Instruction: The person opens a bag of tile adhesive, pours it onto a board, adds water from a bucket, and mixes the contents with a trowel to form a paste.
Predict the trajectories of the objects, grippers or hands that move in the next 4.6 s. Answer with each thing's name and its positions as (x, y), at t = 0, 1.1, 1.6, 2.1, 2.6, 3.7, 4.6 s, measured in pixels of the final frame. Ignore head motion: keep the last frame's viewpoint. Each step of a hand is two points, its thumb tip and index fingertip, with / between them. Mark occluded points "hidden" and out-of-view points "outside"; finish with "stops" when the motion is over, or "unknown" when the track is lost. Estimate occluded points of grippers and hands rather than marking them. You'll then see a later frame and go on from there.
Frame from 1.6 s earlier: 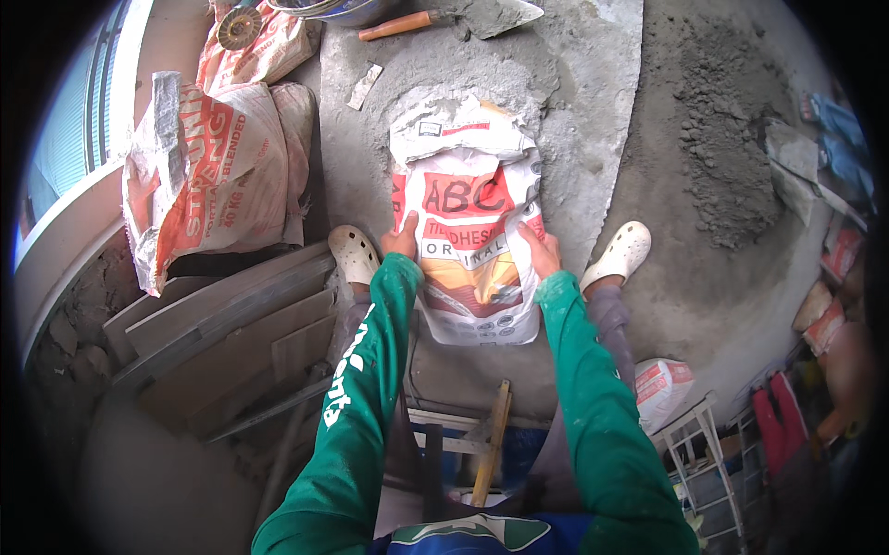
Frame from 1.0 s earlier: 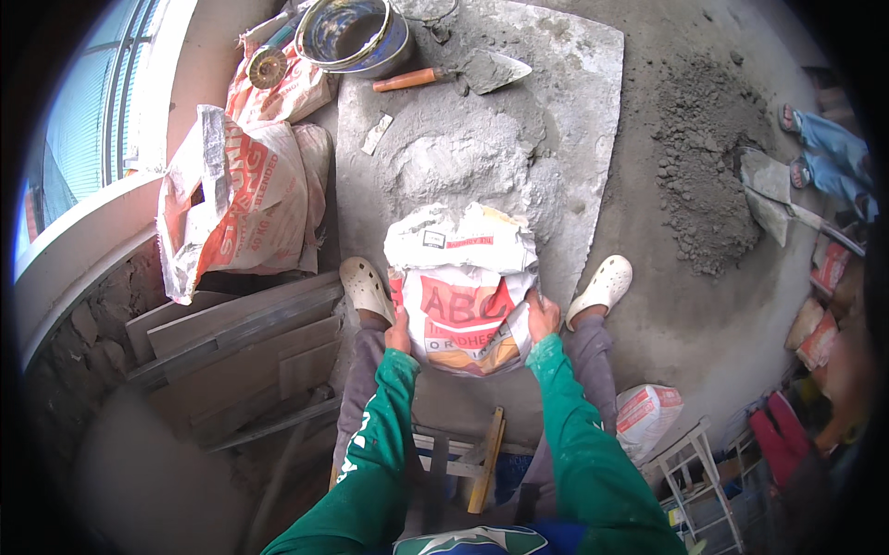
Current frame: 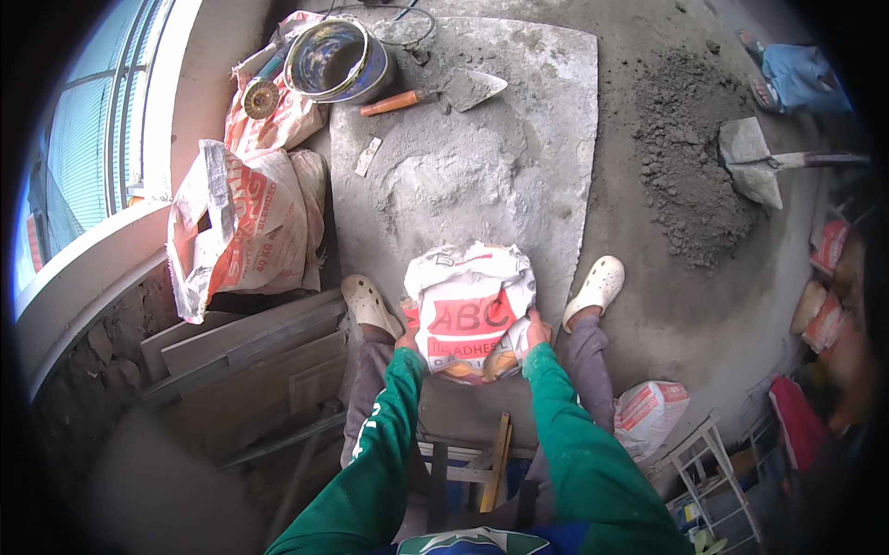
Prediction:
white and red ABC tile adhesive bag: (469, 312) (470, 315) (477, 331) (477, 338) (477, 377) (517, 364) (478, 396)
left hand: (413, 320)/(416, 324) (412, 317)/(416, 317) (422, 361)/(422, 362) (422, 362)/(424, 364) (422, 393)/(422, 395) (452, 393)/(440, 388) (438, 447)/(451, 439)
right hand: (530, 302)/(524, 316) (522, 336)/(518, 340) (531, 292)/(517, 299) (515, 333)/(521, 329) (520, 381)/(525, 377) (541, 373)/(557, 351) (491, 410)/(496, 395)

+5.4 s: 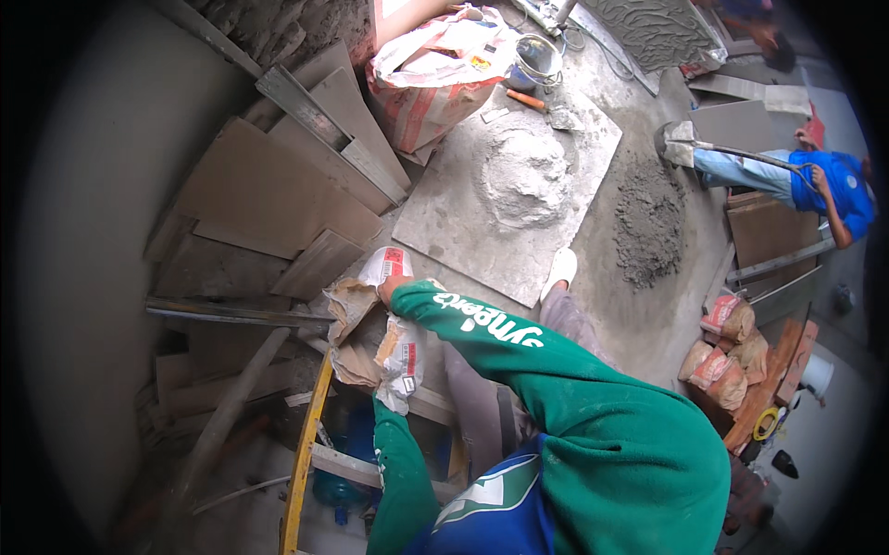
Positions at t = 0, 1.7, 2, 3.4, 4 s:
white and red ABC tile adhesive bag: (378, 330) (381, 303) stops
pointed trowel with orange handle: (551, 112) (551, 112) (551, 112) (571, 161) (561, 161)
left hand: (387, 377)/(392, 369) (632, 352)/(617, 360) (565, 242)/(558, 235) (575, 234)/(578, 211) (570, 235)/(577, 213)
right hand: (381, 299)/(388, 296) (590, 230)/(591, 229) (519, 154)/(527, 141) (563, 180)/(569, 175) (553, 180)/(556, 177)

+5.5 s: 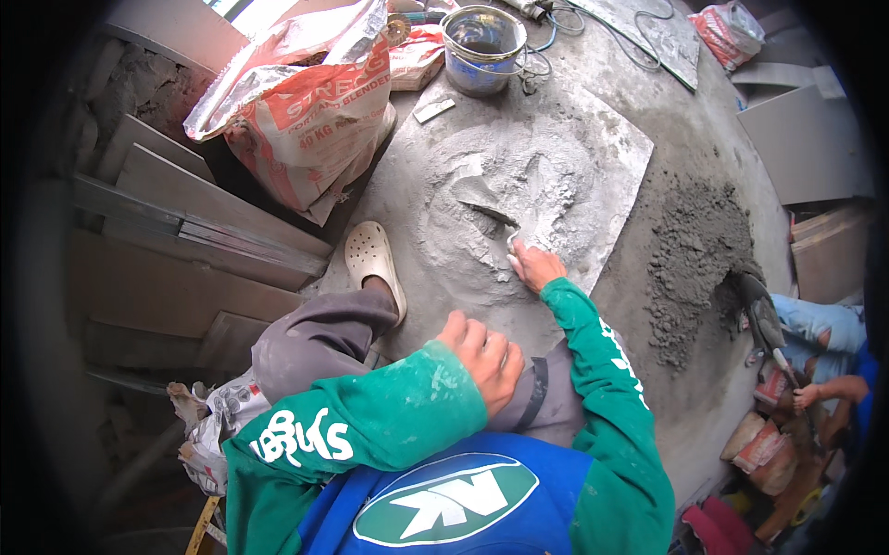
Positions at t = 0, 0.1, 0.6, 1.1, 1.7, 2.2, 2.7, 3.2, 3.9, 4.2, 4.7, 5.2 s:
pointed trowel with orange handle: (490, 208) (498, 242) (524, 250) (524, 244) (473, 193) (464, 225) (499, 273) (510, 221) (500, 274) (543, 250) (547, 248) (522, 228)
left hand: (494, 379)/(507, 347) (496, 384)/(509, 352) (514, 398)/(527, 367) (523, 393)/(530, 370) (494, 375)/(492, 358) (514, 375)/(514, 357) (504, 399)/(506, 374) (497, 402)/(509, 374) (517, 417)/(536, 385) (519, 417)/(537, 388) (508, 415)/(526, 388) (499, 420)/(517, 385)
right hand: (511, 259)/(519, 248) (515, 277)/(522, 265) (542, 294)/(550, 282) (539, 286)/(544, 273) (471, 235)/(481, 221) (481, 272)/(480, 255) (543, 304)/(529, 286) (546, 260)/(537, 245) (519, 320)/(521, 300) (540, 290)/(547, 271) (536, 288)/(549, 274) (519, 273)/(529, 253)

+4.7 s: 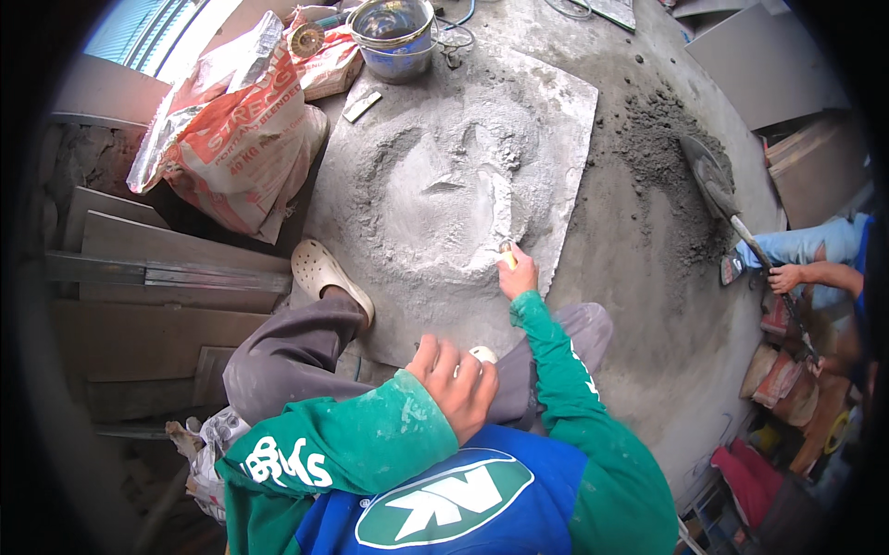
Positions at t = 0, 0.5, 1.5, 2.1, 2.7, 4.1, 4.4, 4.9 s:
pointed trowel with orange handle: (501, 216) (471, 202) (456, 147) (505, 173) (498, 200) (506, 189) (505, 194) (467, 173)
left hand: (470, 397)/(482, 365) (461, 404)/(471, 365) (453, 416)/(459, 369) (458, 414)/(468, 367) (460, 408)/(474, 362) (454, 380)/(470, 348) (447, 337)/(482, 305) (403, 51)/(411, 40)
right hand: (500, 259)/(511, 243) (477, 247)/(484, 226) (485, 187)/(485, 175) (512, 213)/(517, 194) (498, 245)/(504, 224) (508, 230)/(516, 212) (489, 237)/(502, 237) (450, 214)/(468, 205)

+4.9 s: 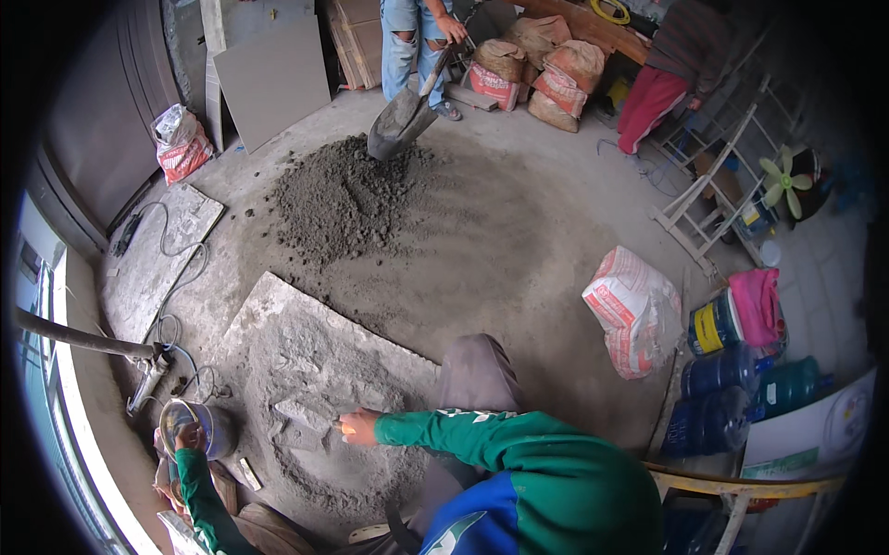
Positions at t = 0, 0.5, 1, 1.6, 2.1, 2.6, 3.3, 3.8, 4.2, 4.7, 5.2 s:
pointed trowel with orange handle: (314, 418) (324, 434) (336, 431) (317, 418) (328, 313) (352, 312) (372, 303) stops
blue bucket with white rim: (196, 429) (194, 421) (198, 425) (187, 433) (233, 433) (379, 422) (402, 412) (404, 416) (398, 416) (378, 410) (372, 406)
left hand: (208, 435)/(201, 424) (191, 403)/(185, 399) (194, 397)/(200, 410) (203, 425)/(196, 420) (256, 437)/(241, 448) (390, 413)/(374, 429) (410, 398)/(390, 407) (407, 399)/(391, 404) (398, 401)/(383, 404) (374, 394)/(360, 398) (363, 393)/(348, 394)
right hand: (345, 440)/(342, 422) (358, 462)/(359, 445) (372, 457)/(369, 437) (346, 445)/(355, 433) (355, 342)/(362, 339) (374, 333)/(375, 330) (391, 323)/(397, 322) stops

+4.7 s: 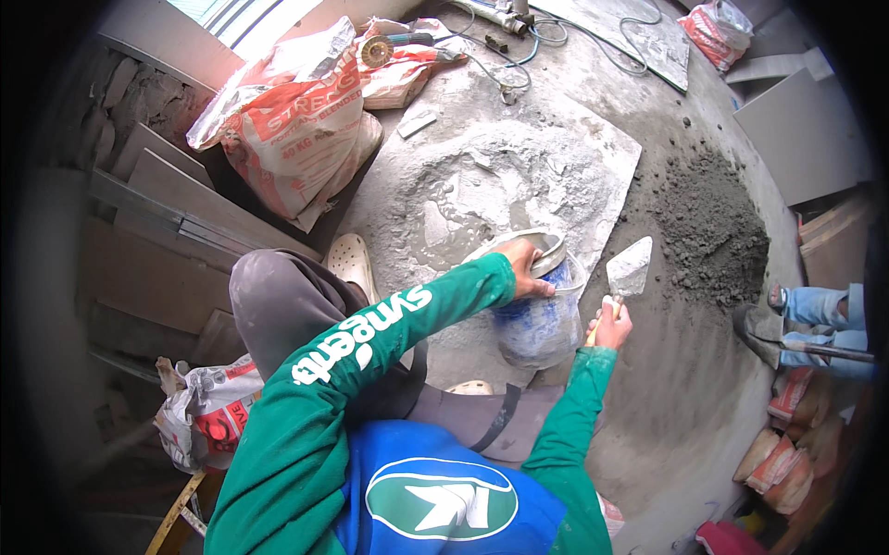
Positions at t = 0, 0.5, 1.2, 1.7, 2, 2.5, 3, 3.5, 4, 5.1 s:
pointed trowel with orange handle: (626, 275) (625, 273) (626, 276) (624, 278) (626, 279) (629, 282) (636, 276) (641, 278) (620, 242) (578, 228)
blue bucket with white rim: (532, 300) (536, 291) (546, 287) (546, 305) (546, 314) (543, 318) (524, 223) (470, 66) (457, 63) (463, 80)
left hand: (549, 294)/(540, 272) (550, 280)/(543, 256) (562, 276)/(547, 248) (562, 298)/(549, 271) (558, 302)/(544, 275) (556, 310)/(549, 284) (543, 246)/(525, 226) (471, 94)/(468, 82) (449, 120)/(463, 94) (401, 277)/(398, 256)
right hand: (607, 299)/(606, 305) (605, 297)/(605, 300) (606, 298)/(608, 302) (605, 299)/(607, 303) (607, 301)/(608, 305) (609, 303)/(609, 307) (613, 298)/(612, 304) (606, 303)/(606, 313) (595, 271)/(595, 277) (558, 274)/(577, 260)

